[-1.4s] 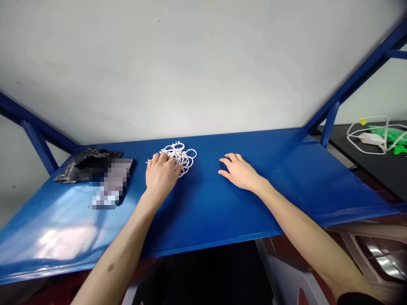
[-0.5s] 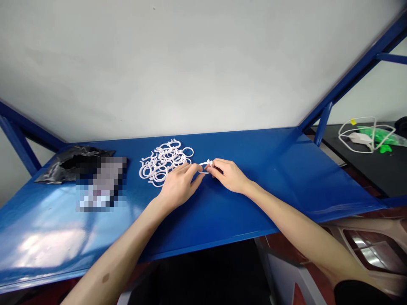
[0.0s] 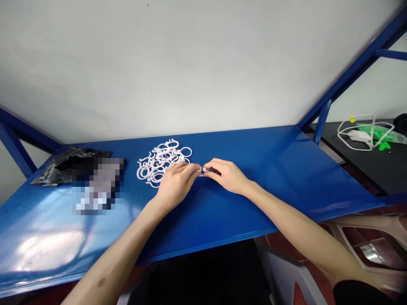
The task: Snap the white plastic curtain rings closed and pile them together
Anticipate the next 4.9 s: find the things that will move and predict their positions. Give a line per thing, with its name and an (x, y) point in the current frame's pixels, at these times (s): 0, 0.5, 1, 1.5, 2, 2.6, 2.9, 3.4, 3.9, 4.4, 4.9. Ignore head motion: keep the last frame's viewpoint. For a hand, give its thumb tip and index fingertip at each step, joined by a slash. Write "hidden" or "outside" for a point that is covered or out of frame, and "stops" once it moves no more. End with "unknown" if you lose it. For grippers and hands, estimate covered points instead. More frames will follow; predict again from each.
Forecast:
white plastic curtain ring: (203, 172) (204, 174) (204, 179) (228, 158) (232, 157) (240, 156) stops
white plastic curtain ring: hidden hidden hidden hidden hidden (207, 167) (210, 171) (209, 174) (210, 174) (239, 155) (239, 155)
white plastic curtain ring: hidden hidden hidden hidden hidden (185, 152) (185, 152) (185, 152) (185, 152) (200, 156) (212, 159)
left hand: (198, 171)/(200, 170) (200, 172)/(201, 173) (196, 177)/(202, 183) (182, 160)/(179, 159) (183, 158)/(182, 159) (198, 170)/(200, 162) (201, 168)/(202, 168) (204, 170)/(203, 173) (205, 171)/(205, 173) (198, 162)/(194, 154) (202, 166)/(208, 167)
right hand: (204, 173)/(203, 172) (205, 173)/(203, 175) (206, 178)/(206, 183) (228, 152)/(228, 156) (220, 154)/(219, 152) (211, 163)/(206, 159) (211, 166)/(207, 164) (208, 170)/(204, 171) (209, 171)/(203, 172) (239, 148)/(238, 144) (218, 156)/(215, 157)

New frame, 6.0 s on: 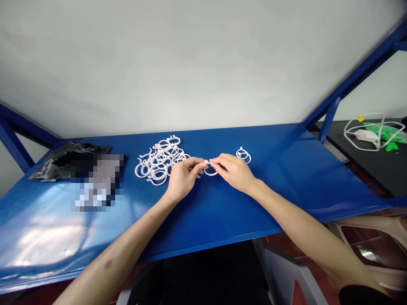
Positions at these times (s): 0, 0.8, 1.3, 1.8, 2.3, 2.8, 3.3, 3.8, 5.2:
white plastic curtain ring: (211, 169) (238, 152) hidden hidden hidden hidden hidden hidden hidden
white plastic curtain ring: hidden hidden hidden (213, 164) (211, 171) (237, 150) hidden hidden hidden
white plastic curtain ring: hidden hidden (192, 141) (191, 145) (191, 145) (192, 145) (206, 153) (211, 161) (241, 148)
left hand: (207, 162)/(207, 164) (179, 142)/(179, 143) (196, 148)/(195, 151) (209, 163)/(206, 159) (208, 166)/(206, 170) (202, 154)/(199, 151) (206, 160)/(205, 163) (208, 164)/(209, 160) (187, 160)/(186, 161)
right hand: (212, 164)/(209, 165) (237, 147)/(232, 147) (222, 150)/(220, 149) (214, 158)/(209, 158) (213, 167)/(212, 171) (238, 146)/(232, 147) (236, 141)/(229, 140) (214, 159)/(208, 153) (240, 143)/(239, 141)

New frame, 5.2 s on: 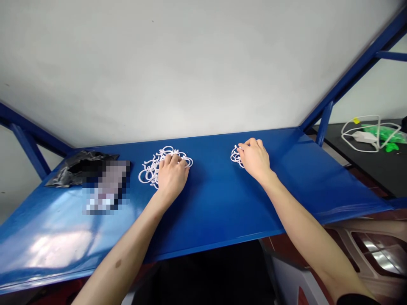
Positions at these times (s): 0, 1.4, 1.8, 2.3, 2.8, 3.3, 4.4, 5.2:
white plastic curtain ring: hidden (209, 175) (209, 175) (235, 153) hidden hidden hidden hidden
white plastic curtain ring: hidden (192, 158) (192, 158) (197, 160) (206, 163) (208, 169) (229, 154) hidden
left hand: (188, 166)/(187, 167) (208, 170)/(207, 174) (206, 171)/(206, 173) (200, 165)/(198, 167) (211, 174)/(215, 167) (206, 167)/(208, 165) (192, 163)/(190, 159) (214, 177)/(214, 178)
right hand: (238, 148)/(237, 146) (210, 170)/(206, 172) (209, 172)/(207, 173) (229, 150)/(227, 147) (214, 163)/(214, 168) (215, 165)/(213, 168) (227, 153)/(225, 154) (211, 165)/(209, 168)

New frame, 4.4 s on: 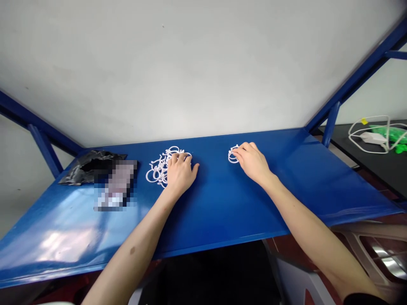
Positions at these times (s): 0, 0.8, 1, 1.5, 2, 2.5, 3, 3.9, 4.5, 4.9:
white plastic curtain ring: hidden (215, 168) (217, 169) (220, 169) (218, 169) (215, 175) (234, 154) hidden hidden hidden
white plastic curtain ring: hidden hidden (212, 169) (207, 162) (202, 164) (202, 164) (202, 166) (214, 168) (213, 177) (226, 161)
left hand: (198, 162)/(195, 159) (220, 177)/(220, 177) (213, 174)/(215, 173) (204, 169)/(202, 170) (210, 165)/(212, 165) (210, 169)/(212, 171) (206, 169)/(203, 165) (210, 166)/(210, 162) (212, 170)/(214, 171) (197, 160)/(194, 156)
right hand: (232, 153)/(230, 154) (216, 165)/(214, 168) (218, 164)/(215, 167) (220, 163)/(217, 167) (219, 163)/(217, 166) (215, 170)/(213, 174) (234, 151)/(232, 150) (218, 165)/(216, 167) (215, 173)/(214, 179) (225, 158)/(223, 158)

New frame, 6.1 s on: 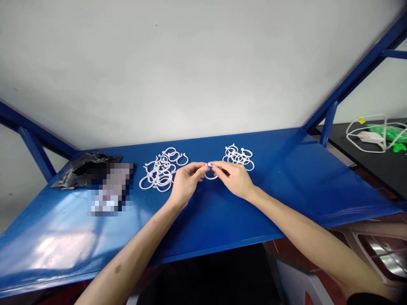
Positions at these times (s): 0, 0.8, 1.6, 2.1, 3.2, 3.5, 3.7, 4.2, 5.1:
white plastic curtain ring: (211, 172) (223, 161) hidden hidden hidden hidden hidden hidden hidden
white plastic curtain ring: hidden hidden (196, 173) (214, 174) (209, 173) (209, 176) (209, 174) (232, 154) hidden
white plastic curtain ring: hidden hidden hidden hidden hidden hidden hidden (190, 177) (211, 176)
left hand: (210, 165)/(209, 167) (192, 161)/(196, 162) (194, 168)/(191, 173) (204, 171)/(209, 167) (206, 168)/(206, 170) (203, 172)/(206, 175) (205, 170)/(205, 170) (190, 170)/(191, 167) (208, 171)/(211, 172)
right hand: (213, 168)/(208, 164) (222, 160)/(216, 157) (204, 185)/(199, 170) (213, 167)/(211, 170) (213, 171)/(205, 168) (212, 176)/(204, 175) (212, 171)/(205, 171) (229, 153)/(228, 145) (214, 172)/(210, 173)

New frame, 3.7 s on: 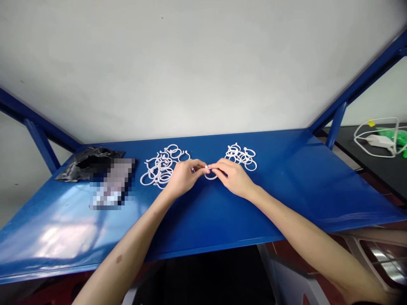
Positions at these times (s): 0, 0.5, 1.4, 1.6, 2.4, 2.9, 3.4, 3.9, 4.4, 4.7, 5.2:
white plastic curtain ring: (211, 173) (235, 153) hidden hidden hidden hidden hidden hidden hidden hidden hidden
white plastic curtain ring: hidden (191, 175) (213, 175) (213, 178) (240, 150) hidden hidden hidden hidden hidden hidden
white plastic curtain ring: hidden hidden hidden hidden (195, 161) (197, 166) (203, 168) (211, 170) (212, 177) (234, 152) hidden
white plastic curtain ring: hidden hidden hidden hidden hidden hidden hidden (188, 163) (188, 163) (191, 165) (198, 159)
left hand: (207, 169)/(207, 168) (192, 168)/(193, 165) (210, 170)/(212, 171) (208, 173)/(212, 175) (197, 165)/(197, 168) (201, 170)/(201, 173) (203, 164)/(203, 163) (210, 165)/(210, 165) (209, 173)/(209, 177) (197, 162)/(195, 159) (202, 164)/(201, 167)
right hand: (214, 170)/(206, 169) (231, 153)/(231, 143) (215, 171)/(211, 172) (217, 174)/(213, 176) (238, 147)/(236, 142) (234, 148)/(235, 145) (238, 148)/(238, 152) (216, 168)/(209, 165) (213, 175)/(208, 178) (235, 149)/(232, 150) (224, 157)/(221, 155)

